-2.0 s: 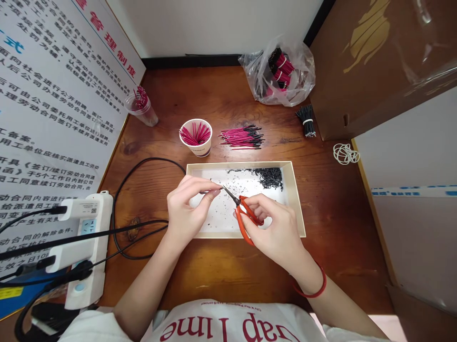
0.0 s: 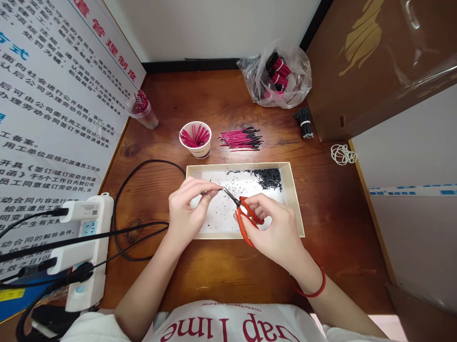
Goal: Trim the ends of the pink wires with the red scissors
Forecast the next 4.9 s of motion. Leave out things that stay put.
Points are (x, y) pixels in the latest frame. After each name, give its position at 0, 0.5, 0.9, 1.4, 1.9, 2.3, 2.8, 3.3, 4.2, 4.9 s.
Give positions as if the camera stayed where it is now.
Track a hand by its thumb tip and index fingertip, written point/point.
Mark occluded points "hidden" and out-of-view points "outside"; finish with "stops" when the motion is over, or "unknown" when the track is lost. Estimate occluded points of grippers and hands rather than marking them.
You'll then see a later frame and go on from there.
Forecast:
red-handled scissors: (241, 209) (241, 209) (241, 209) (241, 210) (242, 209) (240, 210) (240, 210) (241, 210) (242, 208) (249, 199)
left hand: (214, 189)/(223, 191) (214, 189)/(223, 191) (215, 188)/(223, 191) (215, 188)/(223, 192) (215, 188)/(223, 192) (215, 188)/(223, 192) (215, 188)/(223, 192) (214, 188)/(224, 192) (214, 186)/(222, 188) (228, 192)/(221, 192)
right hand: (239, 212)/(242, 213) (240, 212)/(241, 212) (241, 212)/(242, 213) (240, 212)/(241, 214) (242, 212)/(243, 214) (240, 213)/(241, 215) (242, 212)/(241, 215) (240, 213)/(243, 215) (243, 211)/(242, 211) (249, 200)/(252, 204)

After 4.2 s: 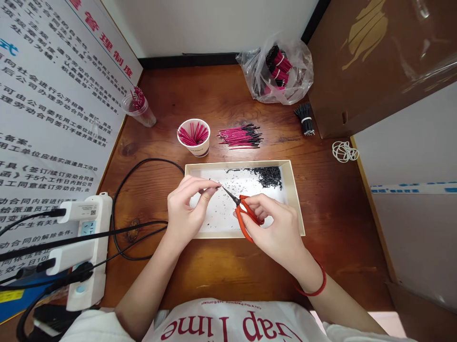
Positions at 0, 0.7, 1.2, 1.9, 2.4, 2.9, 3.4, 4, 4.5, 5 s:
red-handled scissors: (241, 207) (249, 199) (248, 213) (256, 210) (267, 222) (269, 223) (268, 222) (269, 220) (258, 198) (258, 200)
pink wire with black ends: (211, 189) (214, 196) (229, 212) (235, 207) (236, 226) (238, 229) (237, 229) (239, 228) (217, 190) (215, 188)
left hand: (213, 185)/(222, 187) (228, 192)/(220, 191) (238, 195)/(227, 193) (234, 191)/(227, 180) (242, 202)/(243, 212) (247, 201)/(243, 216) (251, 202)/(232, 213) (246, 202)/(239, 213) (223, 186)/(225, 188) (221, 183)/(224, 184)
right hand: (243, 210)/(241, 211) (248, 199)/(252, 203) (224, 217)/(247, 210) (224, 216)/(248, 207) (227, 232)/(250, 222) (232, 232)/(249, 224) (231, 228)/(241, 221) (235, 224)/(243, 220) (253, 202)/(255, 198) (248, 201)/(261, 197)

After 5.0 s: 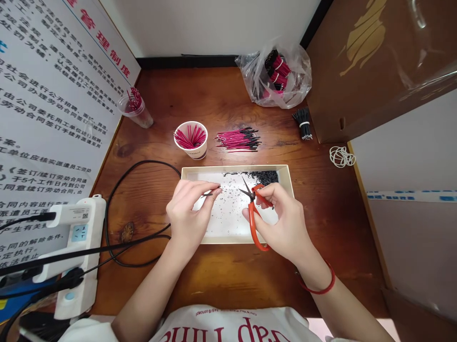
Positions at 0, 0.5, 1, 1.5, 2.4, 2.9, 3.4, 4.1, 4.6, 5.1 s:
red-handled scissors: (255, 205) (246, 205) (244, 210) stops
right hand: (244, 207)/(257, 202) (240, 206)/(247, 210) (237, 206)/(253, 221) (235, 207)/(252, 223) (236, 208)/(253, 223) (234, 208)/(254, 224) (228, 205)/(257, 224) (231, 205)/(251, 218) (239, 208)/(249, 220) (237, 210)/(248, 223)

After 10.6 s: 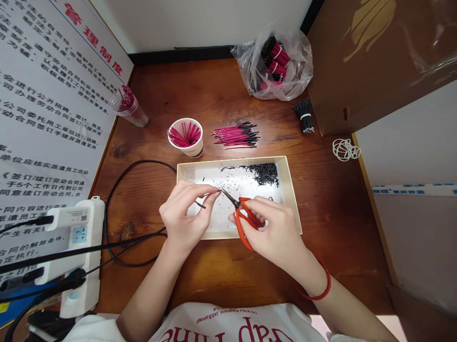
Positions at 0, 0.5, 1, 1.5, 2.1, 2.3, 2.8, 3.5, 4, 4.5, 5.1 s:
red-handled scissors: (241, 210) (241, 210) (241, 211) (241, 211) (242, 211) (241, 212) (241, 211) (253, 209) (261, 226) (263, 232) (284, 210)
pink wire with black ends: (209, 195) (209, 195) (209, 196) (210, 196) (210, 196) (210, 196) (209, 197) (223, 214) (225, 233) (226, 240) (222, 238)
left hand: (214, 189)/(219, 193) (215, 190)/(218, 193) (214, 190)/(219, 193) (215, 189)/(220, 193) (215, 189)/(221, 193) (215, 189)/(222, 192) (215, 190)/(222, 192) (231, 199)/(217, 201) (235, 212)/(224, 215) (229, 218)/(227, 222) (233, 217)/(234, 222)
right hand: (234, 212)/(249, 228) (233, 212)/(246, 228) (235, 213)/(250, 228) (234, 212)/(250, 228) (237, 212)/(249, 227) (236, 213)/(248, 227) (235, 212)/(246, 227) (211, 221)/(226, 214) (221, 233)/(234, 231) (226, 245)/(231, 236) (237, 211)/(246, 213)

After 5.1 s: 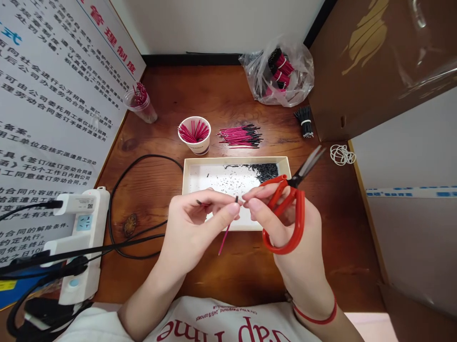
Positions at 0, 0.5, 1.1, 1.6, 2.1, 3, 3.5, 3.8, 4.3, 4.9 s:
red-handled scissors: (288, 197) (277, 189) (281, 188) (255, 191) (242, 201) (242, 199) (242, 199) (250, 195) (249, 194) (240, 201)
pink wire with black ends: (230, 222) (234, 246) (229, 238) (209, 189) (207, 187) (207, 188) (207, 188) (220, 208) (222, 217) (208, 186)
left hand: (240, 205)/(242, 207) (257, 227)/(247, 234) (253, 217)/(239, 225) (219, 185)/(223, 183) (213, 182)/(219, 182) (213, 183)/(220, 183) (212, 183)/(219, 183) (230, 188)/(220, 192) (233, 195)/(223, 196) (213, 181)/(220, 180)
right hand: (245, 199)/(253, 200) (238, 215)/(256, 204) (236, 203)/(245, 202) (255, 196)/(255, 188) (244, 200)/(241, 196) (244, 200)/(239, 196) (245, 198)/(241, 197) (246, 194)/(249, 193) (245, 195)/(249, 191) (242, 203)/(240, 199)

